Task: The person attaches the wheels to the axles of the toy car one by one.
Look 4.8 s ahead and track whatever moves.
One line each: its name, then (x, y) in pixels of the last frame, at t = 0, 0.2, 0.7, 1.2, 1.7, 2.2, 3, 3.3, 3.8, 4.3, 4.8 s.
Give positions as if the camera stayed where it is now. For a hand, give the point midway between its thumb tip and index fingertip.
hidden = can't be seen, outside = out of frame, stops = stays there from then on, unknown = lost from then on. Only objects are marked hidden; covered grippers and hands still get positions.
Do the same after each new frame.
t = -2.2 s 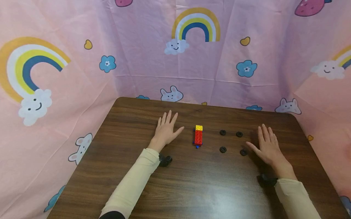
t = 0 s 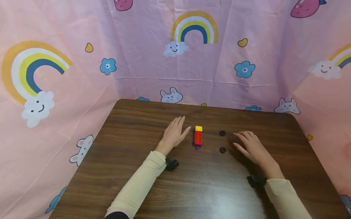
right hand: (229, 139) (227, 140) (223, 142) (222, 143) (220, 145) (220, 146) (218, 149) stops

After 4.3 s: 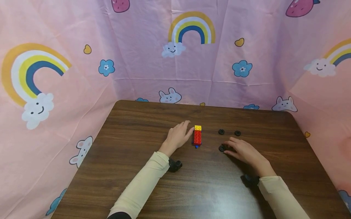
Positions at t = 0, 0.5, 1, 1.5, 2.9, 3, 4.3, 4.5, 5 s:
left hand: (186, 125) (186, 126) (187, 127) (187, 127) (192, 130) (193, 131) (193, 135) (192, 134) (190, 134)

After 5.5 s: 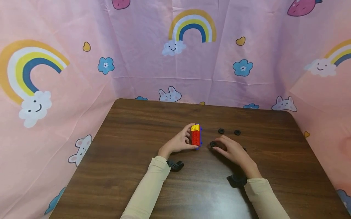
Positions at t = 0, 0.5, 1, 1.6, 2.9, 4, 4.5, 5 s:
black toy wheel: (213, 144) (207, 141) (204, 142) (203, 144) (202, 145) stops
right hand: (208, 145) (202, 143) (199, 144) (197, 145) (197, 145) stops

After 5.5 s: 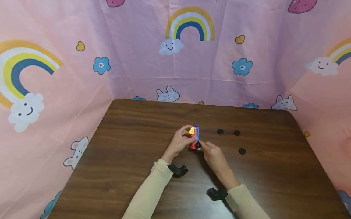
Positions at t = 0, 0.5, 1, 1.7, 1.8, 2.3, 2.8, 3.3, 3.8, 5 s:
right hand: (193, 145) (193, 145) (192, 143) (197, 140) (199, 140) (207, 137) (213, 137) (218, 138) (224, 137) (237, 139)

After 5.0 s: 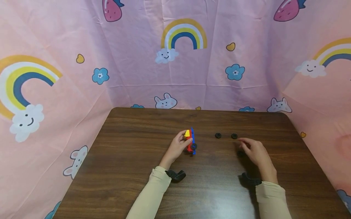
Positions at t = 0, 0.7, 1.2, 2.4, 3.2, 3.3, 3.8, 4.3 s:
black toy wheel: (241, 154) (241, 154) (241, 154) (240, 154) (238, 152) (238, 151) (239, 141) (232, 139)
right hand: (234, 141) (239, 143) (240, 148) (235, 154) (233, 152) (232, 151) (232, 142) (227, 141)

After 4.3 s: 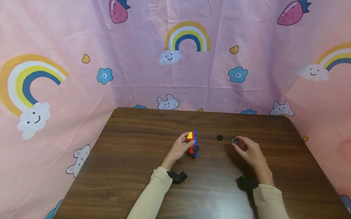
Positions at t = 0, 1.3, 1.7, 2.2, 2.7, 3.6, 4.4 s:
black toy wheel: (235, 141) (225, 140) (223, 139) (217, 141) (212, 140) (208, 137) (208, 137)
right hand: (229, 142) (219, 142) (216, 141) (211, 142) (207, 141) (202, 138) (201, 138)

